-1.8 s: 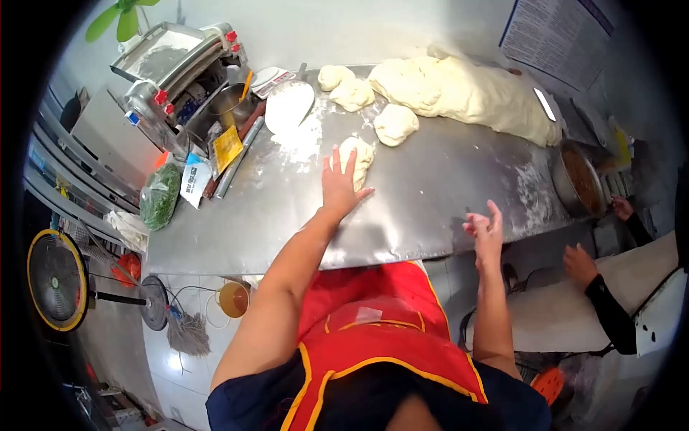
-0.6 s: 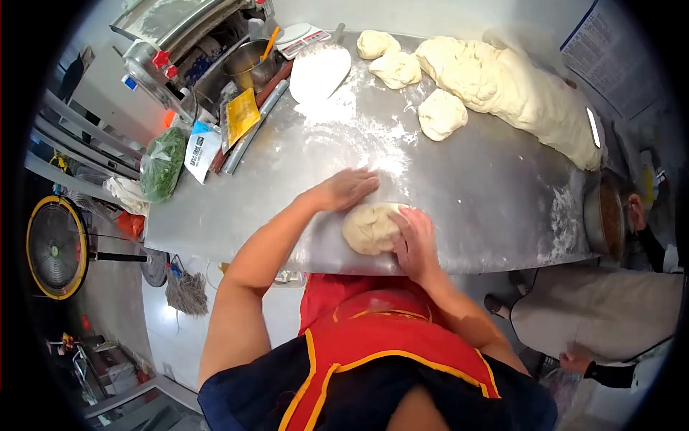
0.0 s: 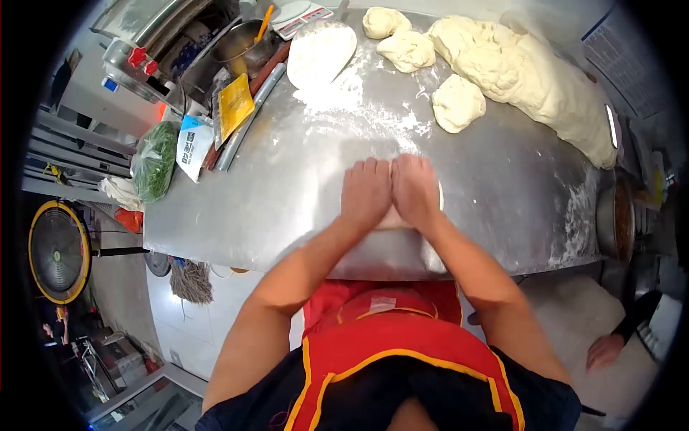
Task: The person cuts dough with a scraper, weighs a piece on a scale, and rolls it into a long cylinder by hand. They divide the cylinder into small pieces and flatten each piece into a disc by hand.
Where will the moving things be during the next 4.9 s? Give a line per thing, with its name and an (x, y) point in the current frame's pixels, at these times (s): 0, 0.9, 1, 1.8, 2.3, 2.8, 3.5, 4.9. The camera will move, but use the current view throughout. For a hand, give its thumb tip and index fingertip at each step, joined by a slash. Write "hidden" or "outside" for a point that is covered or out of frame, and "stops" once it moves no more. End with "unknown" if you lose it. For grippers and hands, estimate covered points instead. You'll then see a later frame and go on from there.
dough portion (lump / long roll): (393, 205) (396, 164) (396, 170) (394, 184) (395, 186) (383, 212) (384, 210) (390, 172)
left hand: (386, 177)/(385, 169) (395, 133)/(389, 130) (396, 134)/(390, 138) (401, 154)/(395, 153) (404, 161)/(400, 155) (392, 223)/(385, 214) (383, 216)/(377, 203) (355, 157)/(352, 145)
right hand: (395, 173)/(398, 171) (403, 129)/(409, 127) (406, 129)/(410, 133) (410, 150)/(415, 150) (412, 167)/(412, 155) (378, 214)/(386, 189) (386, 222)/(391, 195) (349, 161)/(362, 145)

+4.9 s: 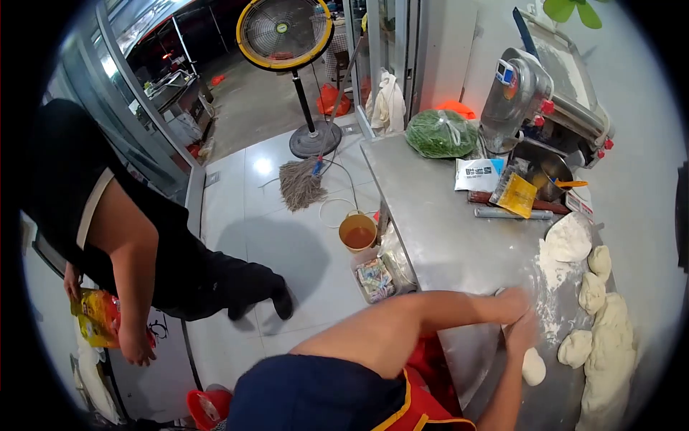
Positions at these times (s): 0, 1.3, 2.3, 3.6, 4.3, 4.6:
dough portion (lump / long roll): (523, 339) (519, 352) (520, 359) (524, 347) (513, 354) (512, 354)
left hand: (523, 311)/(528, 303) (537, 352)/(547, 333) (514, 385)/(528, 378) (522, 358)/(539, 347) (515, 366)/(519, 361) (517, 367)/(519, 362)
right hand: (524, 310)/(531, 310) (545, 364)/(554, 364) (501, 390)/(518, 383) (532, 359)/(547, 358) (506, 377)/(528, 372) (503, 378)/(526, 373)

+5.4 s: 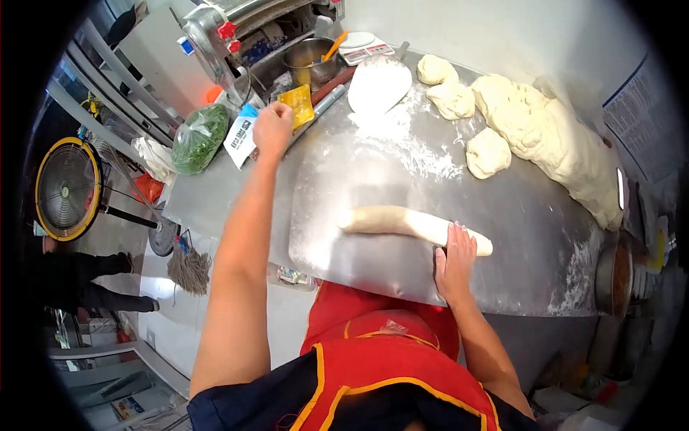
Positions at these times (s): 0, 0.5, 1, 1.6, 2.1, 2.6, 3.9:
dough portion (lump / long roll): (415, 224) (413, 225) (412, 250) (402, 251) (410, 229) (418, 211) (415, 244)
left hand: (288, 110)/(286, 111) (328, 126)/(321, 107) (401, 263)/(403, 232) (383, 272)/(383, 245) (373, 230)/(371, 207) (381, 185)/(380, 167) (366, 160)/(351, 137)
right hand: (440, 251)/(453, 226) (438, 224)/(450, 201) (420, 268)/(427, 238) (428, 272)/(430, 246) (364, 230)/(367, 210) (382, 193)/(393, 177) (406, 197)/(407, 184)

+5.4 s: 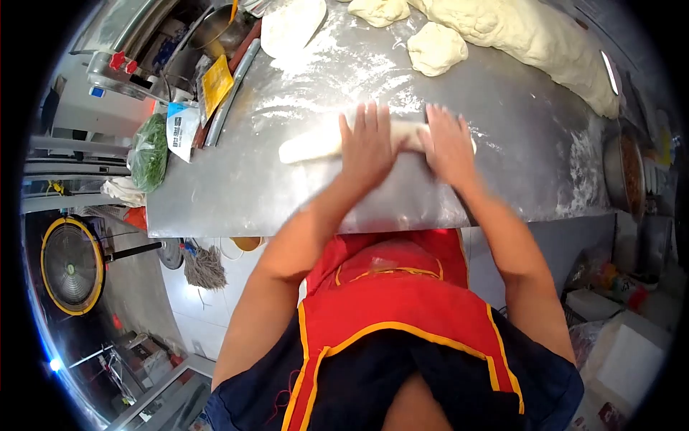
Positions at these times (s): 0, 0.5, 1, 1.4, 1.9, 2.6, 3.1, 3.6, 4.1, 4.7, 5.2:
dough portion (lump / long roll): (377, 138) (377, 165) (371, 129) (372, 170) (367, 161) (366, 166) (374, 165) (378, 162) (368, 157) (345, 152) (346, 139)
left hand: (401, 137)/(382, 106) (376, 190)/(375, 155) (334, 106)/(321, 89) (356, 191)/(333, 161) (338, 133)/(315, 115) (366, 140)/(360, 123) (415, 112)/(397, 88) (369, 160)/(366, 138) (360, 172)/(360, 145) (409, 169)/(399, 133) (401, 158)/(401, 107)
right hand: (418, 132)/(431, 109) (430, 205)/(429, 171) (407, 93)/(417, 75) (380, 181)/(383, 150) (389, 181)/(380, 147) (442, 172)/(439, 140) (447, 137)/(457, 106) (469, 150)/(478, 125) (432, 174)/(434, 140) (408, 155)/(413, 132) (422, 151)/(425, 117)

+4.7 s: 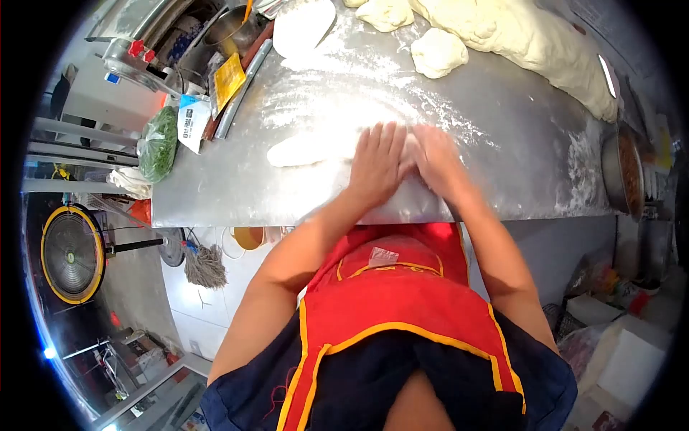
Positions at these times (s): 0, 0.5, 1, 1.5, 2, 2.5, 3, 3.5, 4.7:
dough portion (lump / long roll): (350, 147) (351, 135) (359, 137) (356, 138) (345, 134) (345, 137) (342, 143) (335, 140) (324, 139)
small dough piece: hidden hidden hidden hidden (461, 116) (431, 101) (403, 101) stops
small dough piece: hidden hidden hidden hidden hidden hidden hidden (453, 125) (434, 102)
left hand: (411, 163)/(402, 128) (404, 153)/(404, 104) (433, 149)/(420, 127) (426, 140)/(420, 136) (434, 127)/(401, 112) (411, 142)/(398, 118) (405, 146)/(399, 139) (414, 152)/(392, 124) (390, 127)/(372, 121)
right hand: (410, 149)/(415, 128) (423, 147)/(427, 115) (427, 138)/(426, 124) (427, 137)/(431, 123) (449, 118)/(450, 106) (417, 110)/(427, 87) (403, 143)/(406, 133) (442, 135)/(447, 118) (396, 129)/(392, 114)

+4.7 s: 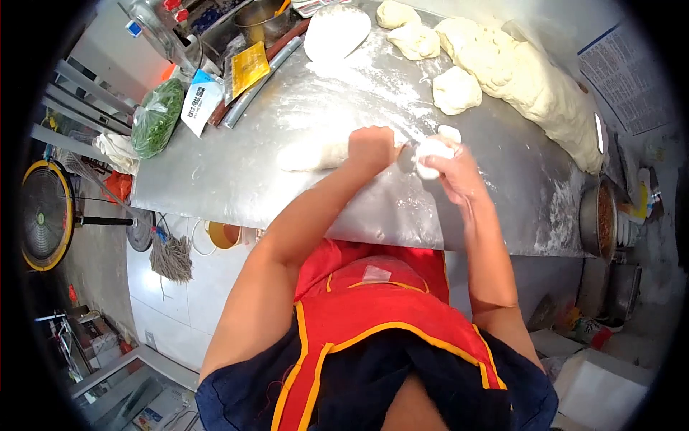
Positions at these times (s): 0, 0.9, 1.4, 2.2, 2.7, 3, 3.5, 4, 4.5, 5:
dough portion (lump / long roll): (338, 152) (350, 160) (336, 157) (347, 166) (334, 161) (347, 157) (359, 168) (349, 169) (349, 169) (364, 165)
small dough piece: (432, 157) (457, 171) stops
small dough piece: hidden hidden hidden hidden (400, 170) (394, 120) (398, 128) stops
left hand: (405, 153)/(388, 144) (396, 171)/(388, 161) (397, 163)/(383, 149) (389, 181)/(380, 161) (385, 166)/(371, 155) (369, 175)/(359, 142) (389, 183)/(378, 161) (386, 176)/(374, 169) (359, 183)/(348, 153) (373, 184)/(362, 166)
right hand: (421, 158)/(418, 143) (393, 168)/(394, 157) (425, 180)/(424, 161) (380, 170)/(382, 158) (389, 171)/(386, 156) (394, 129)/(402, 109) (381, 173)/(382, 160) (388, 173)/(388, 161) (393, 165)/(400, 145) (364, 170)/(367, 156)

